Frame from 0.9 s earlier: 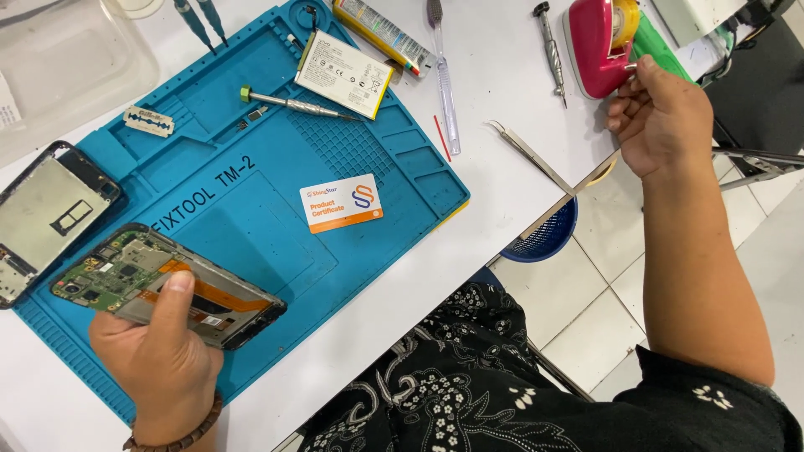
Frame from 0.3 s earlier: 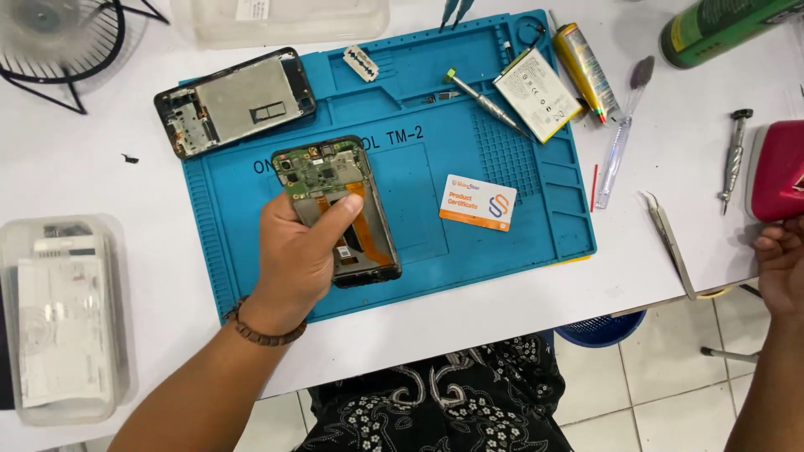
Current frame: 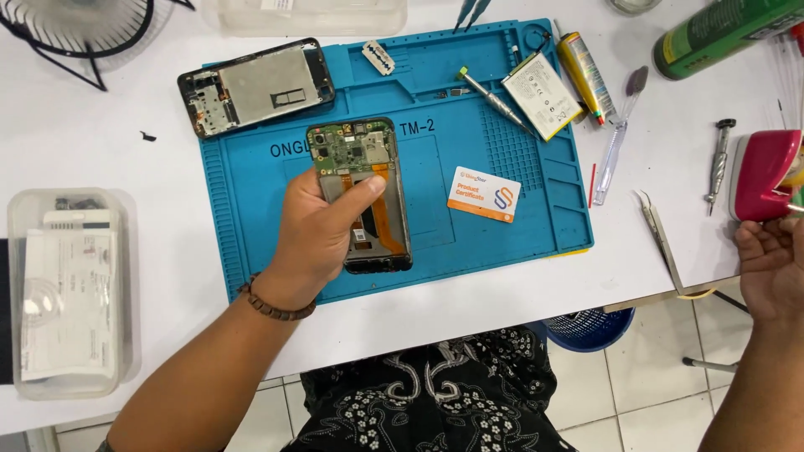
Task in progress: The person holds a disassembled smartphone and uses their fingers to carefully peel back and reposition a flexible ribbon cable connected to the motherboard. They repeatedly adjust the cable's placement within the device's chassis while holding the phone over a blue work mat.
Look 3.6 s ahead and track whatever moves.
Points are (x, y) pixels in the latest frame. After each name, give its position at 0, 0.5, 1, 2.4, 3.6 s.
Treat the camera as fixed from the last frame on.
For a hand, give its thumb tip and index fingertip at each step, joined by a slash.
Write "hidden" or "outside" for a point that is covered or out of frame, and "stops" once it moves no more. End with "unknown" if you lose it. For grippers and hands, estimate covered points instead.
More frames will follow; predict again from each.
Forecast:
disassembled smartphone with green motherboard and orange ribbon cable: (359, 196) (364, 200) (361, 213) (347, 203) (343, 182)
small piece of clear tape: hidden hidden hidden (412, 159) (408, 86)
left hand: (379, 180)/(382, 169) (383, 187)/(386, 174) (385, 204)/(401, 182) (362, 191)/(378, 164) (359, 168)/(366, 163)
right hand: (795, 216)/(773, 220) (780, 231)/(784, 233) (472, 173)/(477, 178) (423, 160)/(416, 166) (372, 180)/(409, 124)

